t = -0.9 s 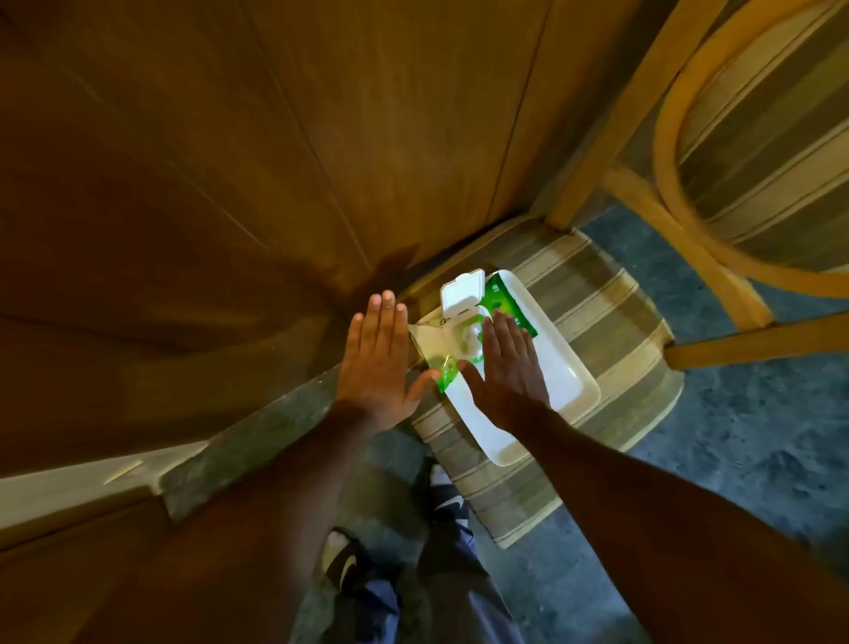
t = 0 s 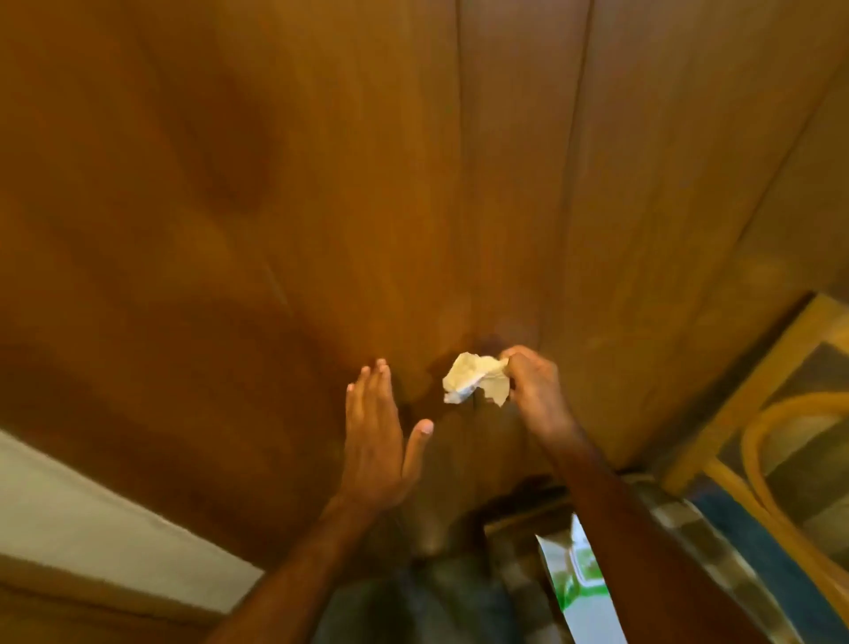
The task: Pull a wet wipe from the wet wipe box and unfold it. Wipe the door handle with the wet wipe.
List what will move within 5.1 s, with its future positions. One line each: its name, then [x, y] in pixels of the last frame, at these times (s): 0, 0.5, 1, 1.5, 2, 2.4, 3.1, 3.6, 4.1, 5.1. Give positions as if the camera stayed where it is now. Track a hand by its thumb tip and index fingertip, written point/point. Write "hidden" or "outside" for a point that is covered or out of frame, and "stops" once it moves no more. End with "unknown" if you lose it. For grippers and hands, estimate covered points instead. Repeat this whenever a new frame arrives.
white wet wipe: [476, 377] [247, 247] [164, 276] [142, 264] [27, 377] outside outside outside outside outside
left hand: [422, 406]/[388, 360] [213, 256]/[239, 235] [93, 219]/[120, 210] [28, 267]/[47, 258] outside outside unknown
right hand: [498, 351]/[488, 361] [200, 182]/[213, 167] [60, 179]/[55, 177] [83, 147]/[125, 202] outside outside outside outside outside outside

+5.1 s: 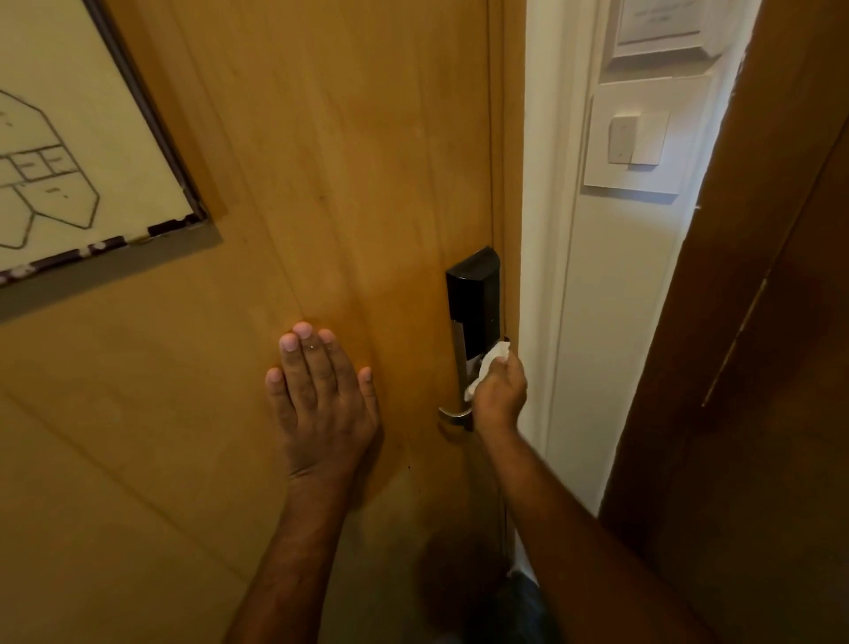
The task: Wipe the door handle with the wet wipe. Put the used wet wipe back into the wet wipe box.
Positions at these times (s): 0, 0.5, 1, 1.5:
white wet wipe: [487, 368] [502, 424] outside outside
left hand: [362, 364]/[316, 326] [360, 365]/[313, 327] [827, 533]/[777, 444] outside
right hand: [496, 363]/[505, 353] [533, 414]/[535, 402] outside outside

